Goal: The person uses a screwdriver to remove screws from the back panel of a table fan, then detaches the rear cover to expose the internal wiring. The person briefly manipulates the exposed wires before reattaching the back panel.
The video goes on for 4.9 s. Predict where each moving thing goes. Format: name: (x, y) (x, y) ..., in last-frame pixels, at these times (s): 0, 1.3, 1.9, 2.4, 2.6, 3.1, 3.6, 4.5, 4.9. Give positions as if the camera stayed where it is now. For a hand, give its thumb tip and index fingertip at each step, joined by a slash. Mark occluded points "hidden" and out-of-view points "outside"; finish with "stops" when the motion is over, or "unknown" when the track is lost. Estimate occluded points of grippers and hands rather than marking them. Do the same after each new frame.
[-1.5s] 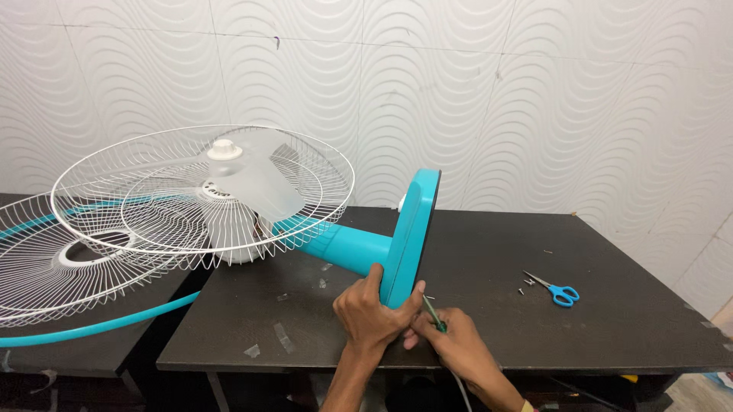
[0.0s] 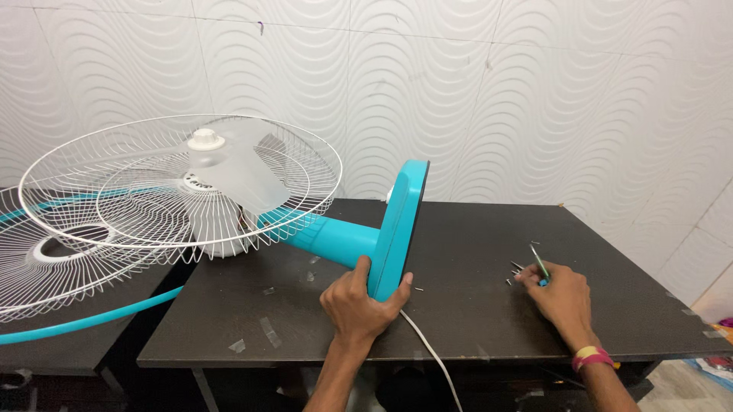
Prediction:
green-handled screwdriver: (539, 264) (433, 269) (432, 269) (432, 272) (432, 270) (434, 269) (433, 271) (433, 272) (423, 309)
left hand: (408, 276)/(372, 262) (405, 280)/(365, 241) (402, 284)/(371, 237) (402, 282)/(366, 235) (403, 282)/(367, 234) (399, 278)/(360, 232) (398, 290)/(361, 236) (396, 290)/(360, 236) (406, 288)/(369, 237)
right hand: (520, 276)/(524, 276) (436, 273)/(432, 266) (437, 268)/(433, 266) (436, 269)/(431, 266) (435, 271)/(431, 268) (440, 271)/(432, 265) (442, 279)/(429, 264) (437, 277)/(438, 275) (440, 267)/(439, 261)

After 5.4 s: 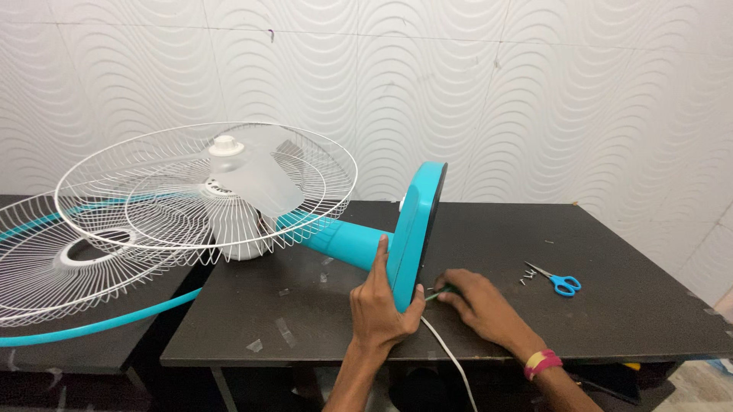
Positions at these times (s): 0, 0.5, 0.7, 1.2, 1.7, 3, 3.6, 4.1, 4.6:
green-handled screwdriver: (439, 294) (454, 265) (455, 266) (454, 265) (452, 268) stops
right hand: (441, 295)/(440, 287) (461, 267)/(452, 262) (460, 266)/(453, 261) (460, 266)/(452, 262) (459, 269)/(449, 265) (449, 272)/(453, 273) (452, 266)/(459, 277) (446, 279)/(451, 272) (451, 275)/(448, 267)

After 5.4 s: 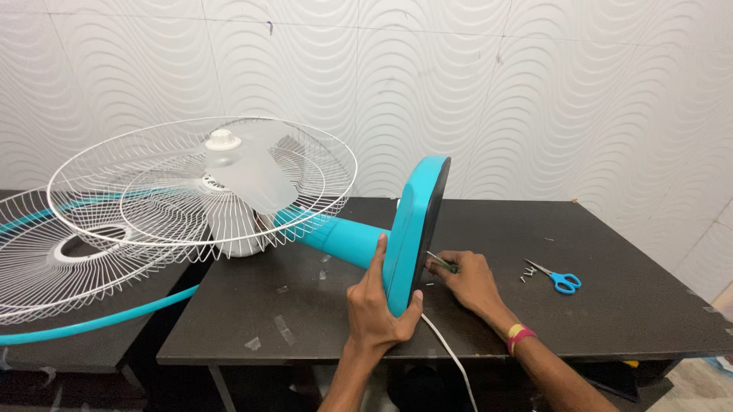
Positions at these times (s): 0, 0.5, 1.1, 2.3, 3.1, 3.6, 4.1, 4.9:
green-handled screwdriver: (443, 262) (441, 264) (503, 259) (473, 207) (583, 366) (550, 327) (454, 252) (452, 249)
black vented base cover: (432, 225) (432, 227) (432, 229) (436, 250) (488, 310) stops
left hand: (414, 291)/(377, 235) (416, 291)/(378, 235) (418, 290)/(380, 237) (413, 279)/(386, 237) (415, 281)/(383, 235) (407, 287)/(385, 242) (425, 284)/(432, 266) (410, 277)/(421, 261)
right hand: (429, 263)/(429, 264) (425, 279)/(429, 267) (494, 267)/(498, 262) (448, 236)/(455, 198) (557, 358)/(542, 339) (532, 352)/(522, 317) (455, 256)/(441, 245) (451, 251)/(440, 241)

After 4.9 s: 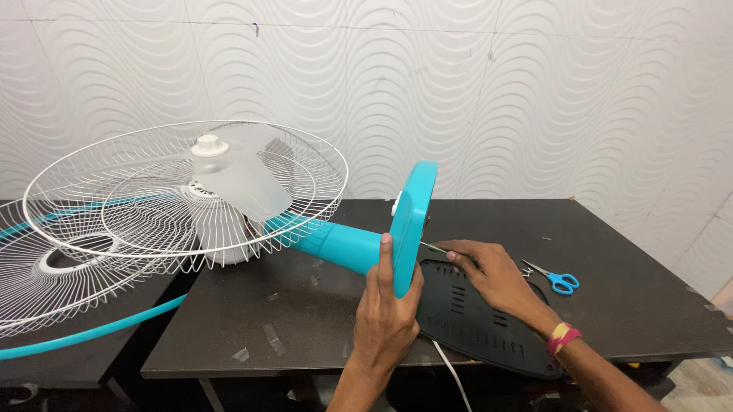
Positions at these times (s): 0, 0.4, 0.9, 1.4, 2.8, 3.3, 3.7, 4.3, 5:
green-handled screwdriver: (448, 253) (447, 251) (449, 250) (452, 254) (447, 251) (443, 239) (442, 239) (451, 238) (459, 237)
right hand: (447, 255)/(436, 245) (450, 255)/(437, 242) (444, 255)/(443, 242) (444, 258)/(445, 244) (434, 251)/(433, 241) (429, 241)/(435, 249) (426, 240)/(428, 249) (427, 243)/(424, 247) (426, 247)/(423, 245)

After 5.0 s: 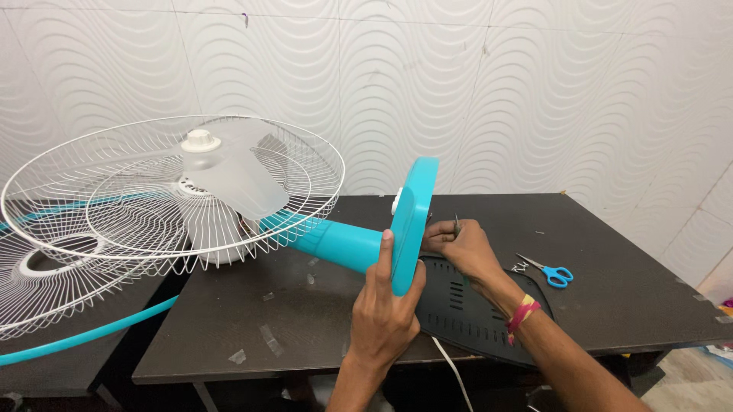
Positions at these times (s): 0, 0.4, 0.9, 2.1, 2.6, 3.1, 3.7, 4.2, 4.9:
green-handled screwdriver: (457, 232) (457, 251) (456, 241) (508, 239) (526, 228) (537, 233) (569, 252) stops
small silver screw: hidden hidden hidden (463, 241) (496, 240) stops
left hand: (402, 281)/(418, 264) (402, 280)/(418, 263) (402, 280)/(419, 259) (421, 278)/(419, 271) stops
right hand: (424, 243)/(420, 241) (422, 242)/(417, 241) (429, 252)/(425, 253) (467, 244)/(464, 239) (501, 240)/(499, 236) (532, 245)/(525, 230) (535, 277)/(527, 264) (524, 355)/(515, 316) (515, 271)/(517, 266)

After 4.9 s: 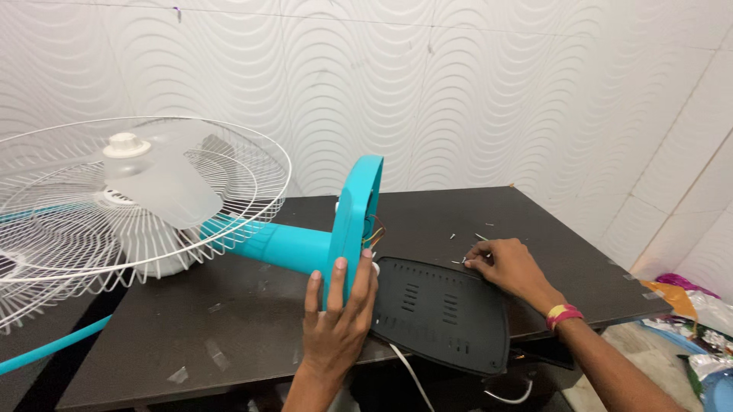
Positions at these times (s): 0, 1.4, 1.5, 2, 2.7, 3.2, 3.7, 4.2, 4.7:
turquoise table fan: (222, 233) (232, 227) (233, 228) (237, 226) (228, 228) (223, 229) (222, 230) (219, 231) (216, 231)
bundle of coloured wires: (374, 235) (371, 224) (370, 225) (367, 234) (344, 264) stops
left hand: (372, 279)/(371, 271) (359, 266)/(365, 251) (358, 266)/(363, 250) (360, 269)/(359, 253) (353, 292)/(354, 280) (358, 284)/(350, 271) (353, 282)/(341, 272) stops
right hand: (470, 265)/(472, 260) (463, 252)/(456, 249) (452, 243)/(450, 244) (378, 218)/(368, 213) (361, 248)/(347, 247) (360, 246)/(345, 246) (364, 246)/(357, 242) (362, 251)/(355, 250) (359, 253)/(357, 251)

